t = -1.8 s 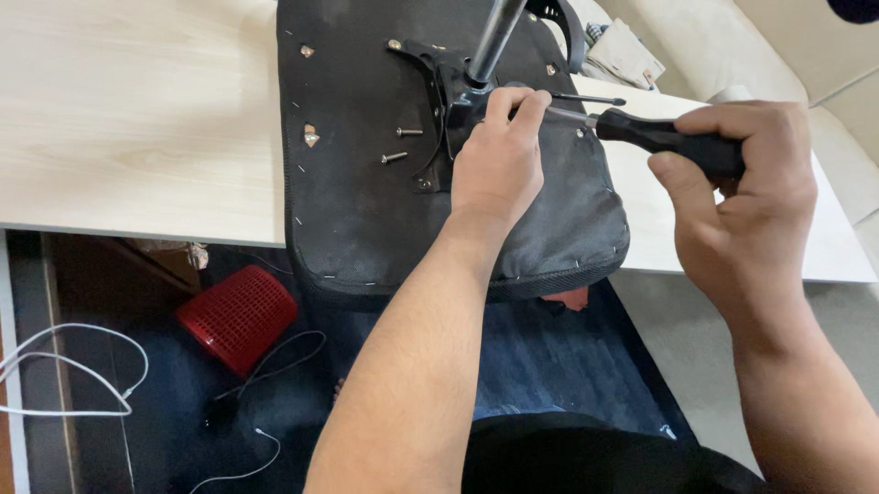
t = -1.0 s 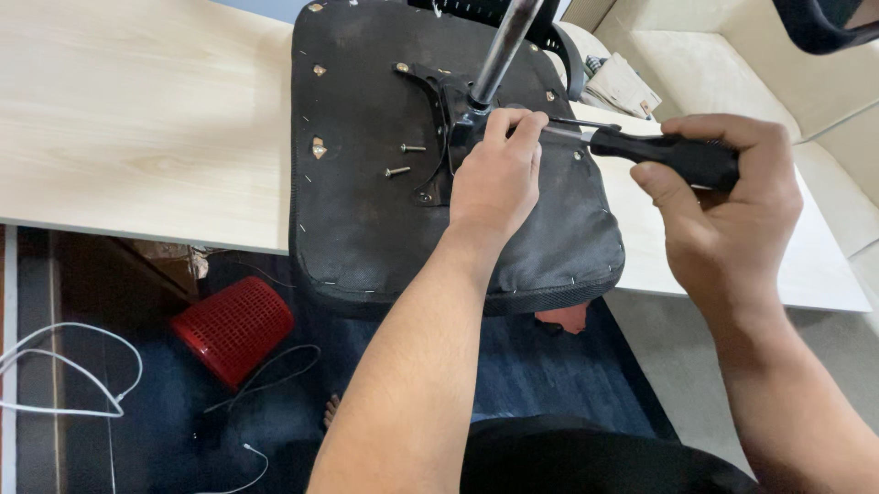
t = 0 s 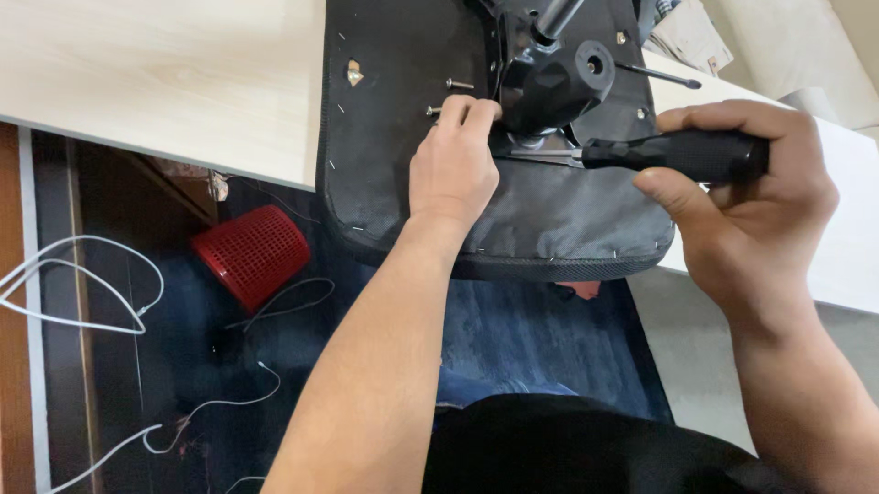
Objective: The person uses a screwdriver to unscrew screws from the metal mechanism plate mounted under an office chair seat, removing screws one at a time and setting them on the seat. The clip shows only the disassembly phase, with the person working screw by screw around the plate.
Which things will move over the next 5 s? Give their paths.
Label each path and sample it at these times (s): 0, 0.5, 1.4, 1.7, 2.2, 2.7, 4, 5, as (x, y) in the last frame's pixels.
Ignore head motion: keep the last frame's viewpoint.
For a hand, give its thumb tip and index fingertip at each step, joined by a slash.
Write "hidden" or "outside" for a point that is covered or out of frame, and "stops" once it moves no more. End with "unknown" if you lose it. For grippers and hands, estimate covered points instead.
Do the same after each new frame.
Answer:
black-handled screwdriver: (643, 155) (641, 143) (653, 130) (668, 121) (704, 109) (708, 123) (634, 149) (582, 217)
black office chair: (492, 96) (488, 82) (481, 86) (468, 92) (462, 109) (475, 113) (465, 93) (470, 89)
left hand: (478, 136)/(497, 115) (383, 87)/(376, 55) (352, 80)/(327, 50) (353, 94)/(340, 56) (505, 114)/(511, 41) (576, 101)/(552, 53) (466, 155)/(390, 98) (420, 107)/(379, 25)
right hand: (640, 170)/(704, 121) (647, 159)/(707, 117) (670, 147)/(722, 105) (682, 139)/(736, 96) (722, 142)/(752, 107) (740, 160)/(764, 126) (636, 189)/(660, 169) (580, 258)/(615, 241)

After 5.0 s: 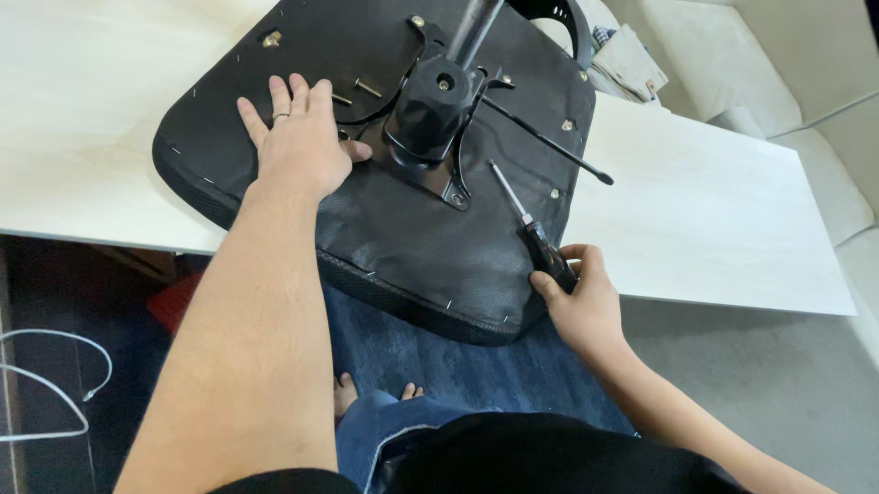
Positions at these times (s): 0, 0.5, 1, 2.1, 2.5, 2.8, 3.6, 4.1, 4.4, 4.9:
black-handled screwdriver: (533, 233) (520, 214) (524, 171) (510, 165) (506, 159) (508, 158) (486, 167) (535, 120) (514, 122) (516, 135)
black office chair: (412, 126) (387, 110) (349, 138) (365, 135) (364, 130) (371, 128) (380, 157) (397, 142) (379, 109) (385, 98)
left hand: (366, 149)/(318, 79) (348, 122)/(310, 79) (287, 185)/(202, 168) (273, 164)/(180, 170) (266, 146)/(204, 148) (267, 147)/(224, 144) (259, 135)/(215, 146) (313, 140)/(271, 130) (438, 144)/(415, 126) (493, 144)/(477, 143)
right hand: (535, 273)/(567, 253) (524, 254)/(544, 237) (531, 210)/(540, 190) (516, 209)/(526, 187) (511, 204)/(521, 183) (510, 204)/(521, 182) (500, 214)/(503, 192) (551, 156)/(558, 134) (540, 159)/(545, 134) (539, 169)/(543, 139)

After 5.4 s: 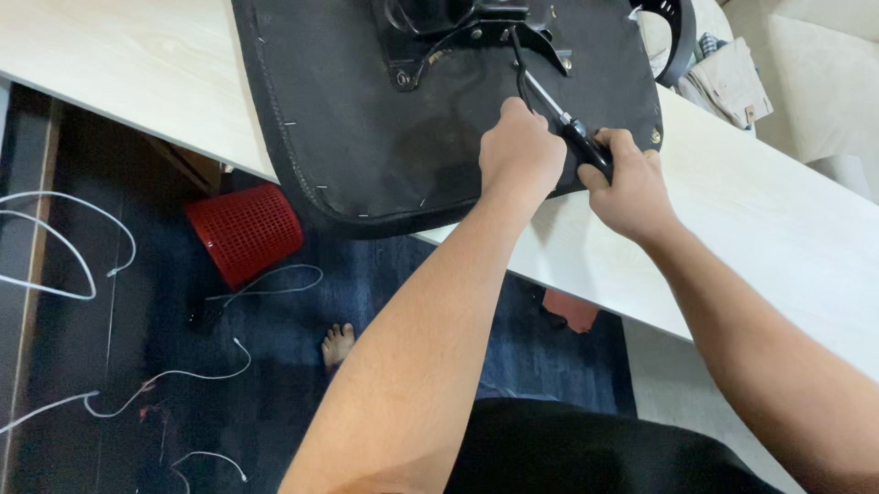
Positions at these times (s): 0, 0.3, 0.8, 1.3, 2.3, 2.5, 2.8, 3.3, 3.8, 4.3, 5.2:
black-handled screwdriver: (571, 130) (572, 150) (643, 174) (640, 186) (615, 174) (607, 152) (604, 136) (598, 150) (601, 143) (604, 149) (601, 142)
black office chair: (450, 41) (453, 47) (477, 61) stops
left hand: (542, 126)/(532, 128) (540, 137)/(532, 135) (491, 150)/(499, 137) (508, 183)/(515, 170) (507, 194)/(519, 192) (509, 199)/(519, 192) (508, 189)/(512, 183) (509, 191)/(512, 188) (508, 197)/(514, 188) (509, 193)/(514, 187) (511, 201)/(513, 187)
right hand: (588, 173)/(600, 139) (587, 193)/(600, 158) (668, 201)/(679, 177) (667, 215)/(685, 173) (623, 200)/(648, 137) (634, 134)/(658, 79) (632, 126)/(645, 76) (619, 141)/(615, 92) (640, 105)/(655, 90) (644, 140)/(651, 107) (653, 95)/(648, 69)

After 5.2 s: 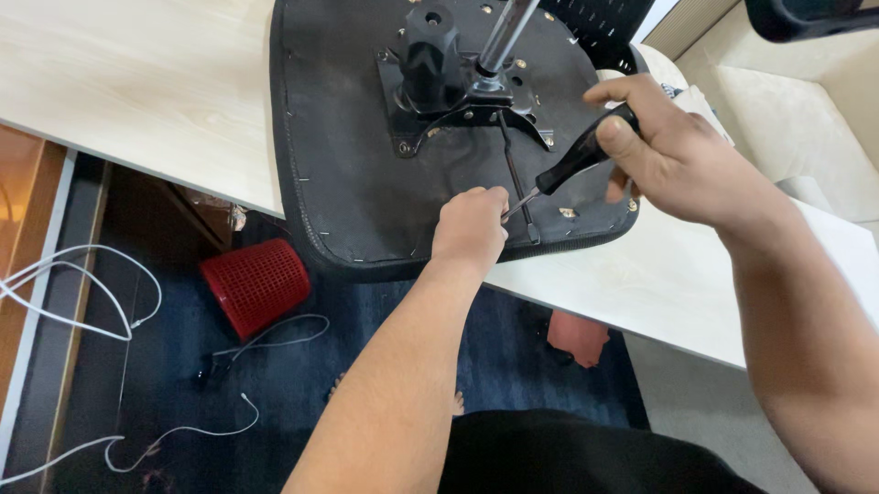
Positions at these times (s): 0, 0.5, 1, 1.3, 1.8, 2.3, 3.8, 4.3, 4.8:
black-handled screwdriver: (566, 167) (568, 171) (563, 178) (570, 173) (571, 171) (574, 173) (570, 159) (574, 144) (579, 139)
left hand: (499, 228)/(500, 215) (501, 230)/(500, 214) (501, 229)/(500, 217) (497, 224)/(503, 219) (497, 225)/(500, 222) (499, 225)/(501, 220) (524, 204)/(529, 166) (571, 193)/(548, 157) (579, 188)/(549, 152)
right hand: (601, 125)/(597, 105) (597, 159)/(594, 147) (589, 140)/(589, 148) (599, 151)/(592, 131) (606, 154)/(618, 109) (629, 144)/(631, 104) (632, 116)/(622, 96) (620, 110)/(610, 84) (628, 105)/(615, 80)

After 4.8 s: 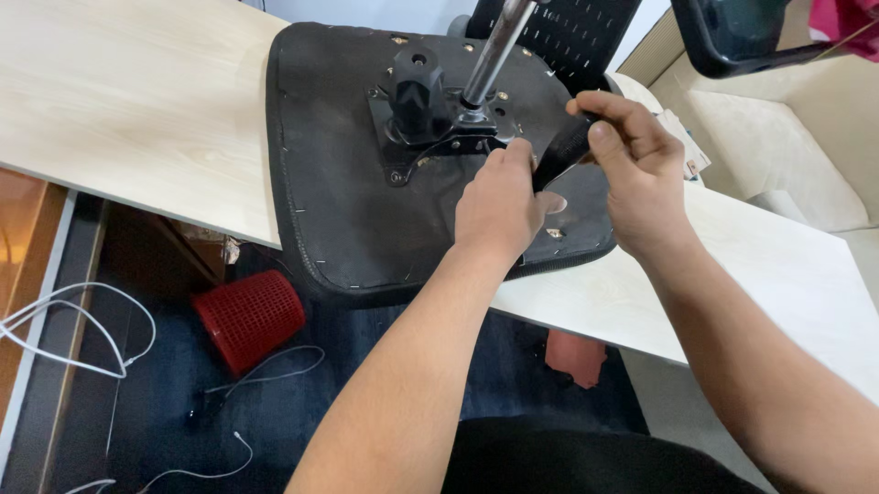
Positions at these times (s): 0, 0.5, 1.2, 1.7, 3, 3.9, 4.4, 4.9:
black-handled screwdriver: (554, 161) (553, 156) (553, 163) (551, 165) (553, 167) (562, 172) (568, 195) (563, 176)
left hand: (559, 206)/(529, 173) (550, 197)/(533, 169) (552, 207)/(534, 170) (549, 202)/(531, 176) (548, 204)/(532, 175) (562, 215)/(536, 183) (559, 224)/(554, 194) (556, 213)/(544, 189)
right hand: (595, 127)/(582, 106) (590, 130)/(584, 101) (582, 131)/(584, 103) (585, 125)/(588, 99) (597, 126)/(595, 108) (619, 139)/(600, 114) (637, 150)/(620, 173) (601, 143)/(587, 145)

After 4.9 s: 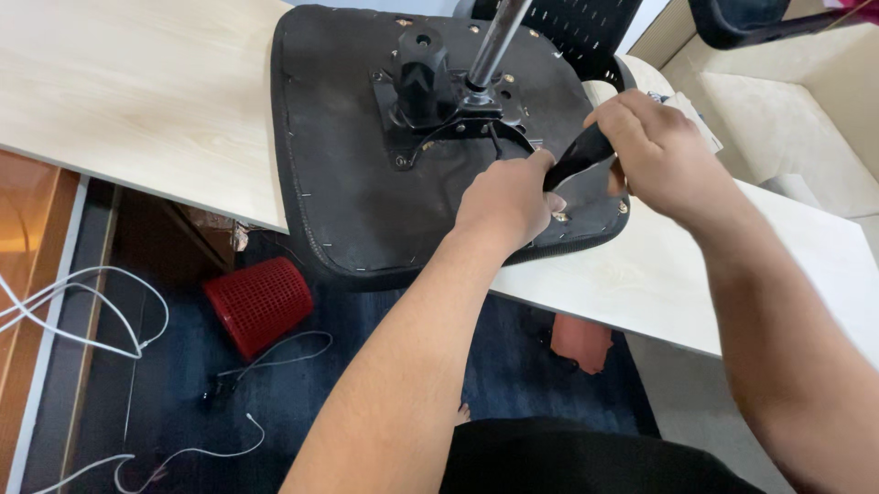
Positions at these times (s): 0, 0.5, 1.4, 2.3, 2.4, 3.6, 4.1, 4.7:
left hand: (560, 202)/(548, 178) (564, 207)/(553, 187) (563, 202)/(555, 186) (562, 201)/(560, 179) (564, 204)/(558, 183) (561, 210)/(559, 185) (560, 216)/(557, 188) (570, 215)/(555, 203)
right hand: (607, 130)/(593, 133) (588, 127)/(600, 150) (591, 154)/(579, 143) (593, 144)/(585, 136) (591, 157)/(580, 141) (587, 144)/(589, 143) (596, 148)/(597, 147) (588, 170)/(576, 160)

